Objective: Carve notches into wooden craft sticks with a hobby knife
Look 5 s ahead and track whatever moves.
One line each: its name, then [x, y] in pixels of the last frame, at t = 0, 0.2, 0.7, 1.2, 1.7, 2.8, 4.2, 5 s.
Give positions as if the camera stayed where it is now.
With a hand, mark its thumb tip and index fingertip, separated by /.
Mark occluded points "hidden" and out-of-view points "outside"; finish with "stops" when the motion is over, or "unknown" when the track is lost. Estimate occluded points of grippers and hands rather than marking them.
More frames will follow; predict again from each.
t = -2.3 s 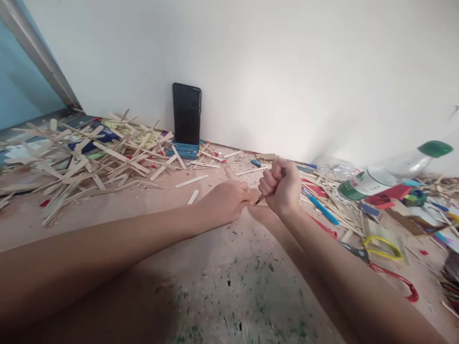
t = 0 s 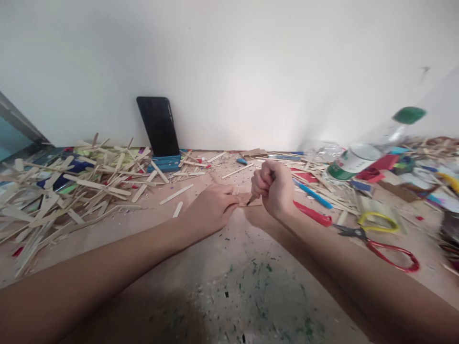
right hand: [252, 164]/[244, 171] [243, 166]/[243, 166] [241, 204]/[248, 202] [257, 196]/[256, 195] [260, 192]/[258, 193] [261, 197]/[259, 196] [258, 185]/[261, 185] [244, 185]/[246, 184]

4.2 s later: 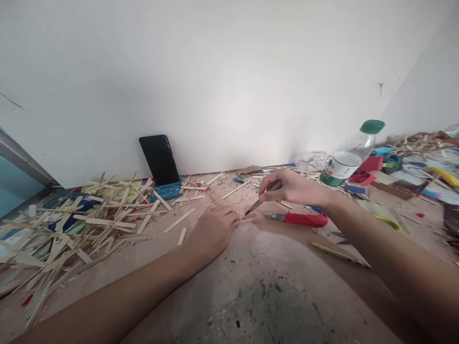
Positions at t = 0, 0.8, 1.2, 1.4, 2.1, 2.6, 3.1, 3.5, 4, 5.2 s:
hobby knife with olive-brown handle: [263, 199] [256, 197] [255, 201] [255, 200] [261, 197] [259, 198] [256, 205] [254, 206] [259, 202] [303, 262]
wooden craft stick with marked notch: [242, 221] [242, 220] [243, 221] [242, 220] [242, 221] [243, 226] [244, 225] [244, 225] [247, 232] [267, 297]
left hand: [243, 228]/[238, 225] [238, 225]/[234, 224] [238, 226]/[233, 224] [238, 226]/[234, 224] [238, 226]/[234, 223] [238, 226]/[234, 229] [238, 226]/[235, 228] [238, 226]/[235, 229] [237, 231]/[240, 240] [273, 299]/[259, 276]
right hand: [255, 198]/[258, 198] [242, 199]/[244, 198] [243, 205]/[244, 199] [243, 204]/[244, 199] [245, 203]/[246, 198] [244, 201]/[246, 201] [241, 207]/[247, 210] [239, 208]/[246, 212] [244, 203]/[260, 216] [289, 271]/[282, 274]

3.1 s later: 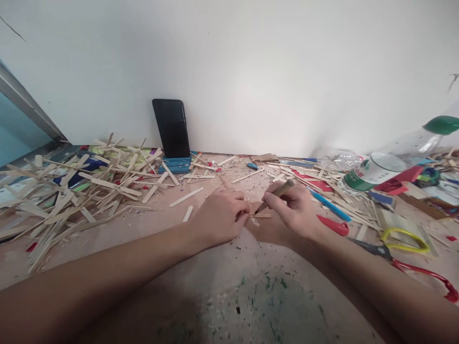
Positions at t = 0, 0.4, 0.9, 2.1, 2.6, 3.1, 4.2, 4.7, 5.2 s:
hobby knife with olive-brown handle: [274, 196] [272, 197] [282, 194] [326, 268] [335, 274] [343, 279] [333, 318] [327, 316] [326, 322]
wooden craft stick with marked notch: [254, 215] [254, 214] [257, 222] [274, 293] [274, 286] [272, 296] stops
left hand: [248, 215]/[244, 216] [247, 215]/[244, 217] [247, 219]/[248, 229] [280, 296]/[266, 269] [263, 272]/[265, 281] [255, 267]/[260, 285] [281, 321]/[283, 280] [280, 331]/[281, 281] [278, 339]/[279, 283]
right hand: [258, 195]/[262, 200] [255, 196]/[261, 202] [265, 192]/[279, 209] [304, 272]/[299, 275] unknown

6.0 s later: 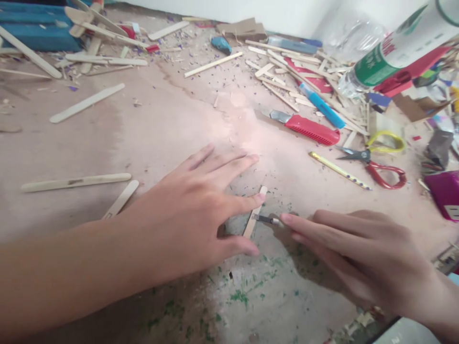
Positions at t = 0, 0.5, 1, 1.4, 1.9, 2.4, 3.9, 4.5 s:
hobby knife with olive-brown handle: [308, 235] [314, 237] [315, 239] [318, 242] [319, 243] [312, 238] [323, 229] [313, 230]
left hand: [260, 249]/[261, 199] [260, 251]/[262, 200] [260, 249]/[263, 199] [257, 249]/[260, 202] [258, 249]/[260, 201] [258, 250]/[261, 201] [253, 238]/[267, 200] [255, 238]/[266, 200]
right hand: [308, 233]/[279, 221] [305, 231]/[283, 231] [303, 235]/[290, 248] [303, 234]/[288, 247] [310, 230]/[289, 244] [321, 244]/[283, 224] [322, 232]/[298, 228] [316, 221]/[294, 230]

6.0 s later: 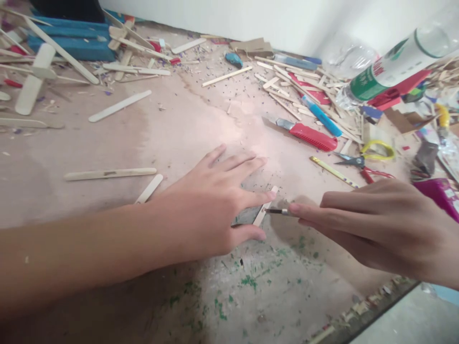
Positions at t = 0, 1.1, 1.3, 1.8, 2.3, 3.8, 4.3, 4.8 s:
hobby knife with olive-brown handle: [319, 219] [322, 216] [315, 215] [318, 227] hidden [296, 100] [334, 111] [322, 118]
wooden craft stick with marked notch: [264, 209] [264, 210] [262, 210] [264, 210] [259, 210] [248, 167] [245, 162] [246, 161]
left hand: [261, 231]/[273, 196] [262, 230]/[272, 197] [263, 229]/[273, 197] [262, 230]/[272, 200] [258, 230]/[270, 201] [235, 155]/[235, 172] [231, 153]/[235, 172] [233, 152]/[239, 171]
right hand: [319, 219]/[293, 211] [330, 214]/[293, 211] [315, 204]/[286, 213] [303, 233]/[321, 237] unknown

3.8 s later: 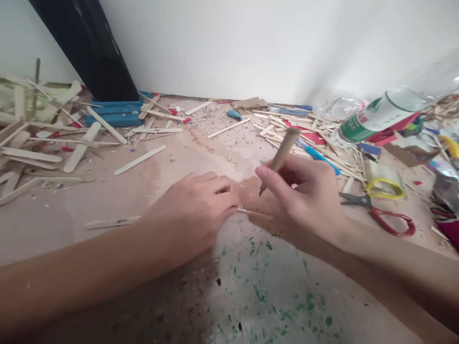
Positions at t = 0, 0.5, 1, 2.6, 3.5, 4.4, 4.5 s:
hobby knife with olive-brown handle: [280, 159] [310, 176] [301, 180] [297, 186] [294, 181] [320, 169] [327, 161]
right hand: [255, 170]/[268, 188] [254, 188]/[263, 197] [251, 191]/[261, 202] [260, 188]/[262, 197] [254, 191]/[262, 205] [333, 111]/[287, 175] [313, 100]/[293, 177]

